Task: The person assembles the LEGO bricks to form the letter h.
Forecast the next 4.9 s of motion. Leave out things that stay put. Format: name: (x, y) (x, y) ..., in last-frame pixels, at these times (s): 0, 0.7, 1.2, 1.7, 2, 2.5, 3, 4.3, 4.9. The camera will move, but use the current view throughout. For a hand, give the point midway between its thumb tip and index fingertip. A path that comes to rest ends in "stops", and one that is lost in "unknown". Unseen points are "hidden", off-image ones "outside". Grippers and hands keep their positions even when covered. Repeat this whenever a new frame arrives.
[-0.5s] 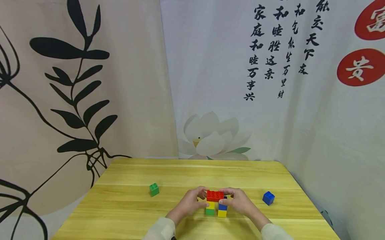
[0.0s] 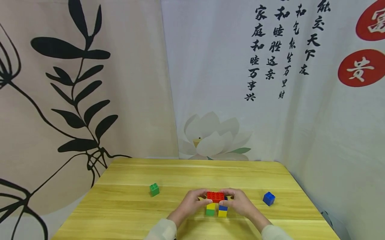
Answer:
right hand: (214, 197) (217, 196) (217, 197) (218, 197) (218, 197) (218, 197) (218, 196) (219, 196) (224, 192)

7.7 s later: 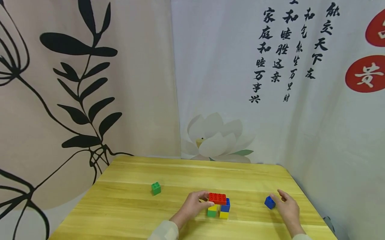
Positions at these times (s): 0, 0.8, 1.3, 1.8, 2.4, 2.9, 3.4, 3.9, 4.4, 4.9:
small blue LEGO brick: (270, 203) (270, 203) (270, 203) (271, 201) (271, 201) (264, 198) (252, 193) (245, 190) (238, 188) (234, 187)
right hand: (270, 191) (270, 196) (270, 198) (269, 201) (270, 199) (261, 195) (251, 191) (243, 188) (236, 185) (232, 184)

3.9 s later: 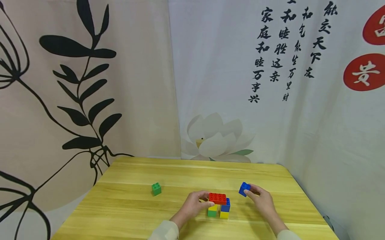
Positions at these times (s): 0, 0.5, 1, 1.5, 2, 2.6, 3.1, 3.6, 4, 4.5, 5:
small blue LEGO brick: (245, 189) (237, 188) (234, 187) (227, 187) (220, 189) (215, 192) stops
right hand: (243, 188) (236, 185) (232, 184) (225, 184) (218, 186) (213, 189) (211, 189) (210, 191) (211, 191) (212, 193) (221, 193)

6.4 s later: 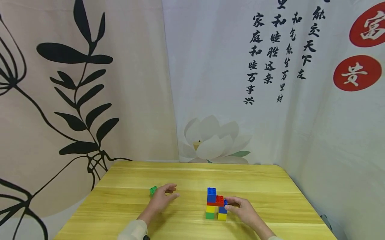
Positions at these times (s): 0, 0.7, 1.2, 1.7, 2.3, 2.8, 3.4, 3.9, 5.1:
small green LEGO brick: (153, 191) (153, 191) (153, 191) (155, 192) (157, 189) (168, 183) (181, 177) (193, 177) (211, 184)
left hand: (175, 189) (151, 181) (147, 188) (149, 190) (152, 188) (164, 181) (177, 175) (189, 174) (208, 182)

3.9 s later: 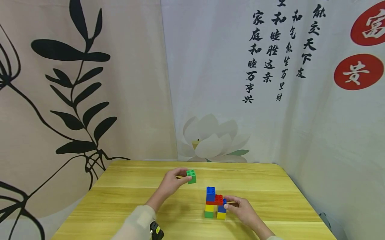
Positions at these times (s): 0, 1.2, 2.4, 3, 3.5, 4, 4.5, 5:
long red LEGO brick: (216, 201) (216, 201) (216, 201) (216, 201) (216, 201) (216, 201) (213, 198) (207, 196)
small blue LEGO brick: (211, 194) (211, 194) (211, 194) (211, 194) (211, 194) (211, 194) (209, 191) (202, 188)
small green LEGO brick: (191, 177) (210, 184) (212, 186) (212, 186) (212, 186) (212, 186) (209, 179) (202, 177)
left hand: (187, 173) (206, 182) (208, 184) (208, 184) (207, 185) (205, 192) (202, 188) (196, 189)

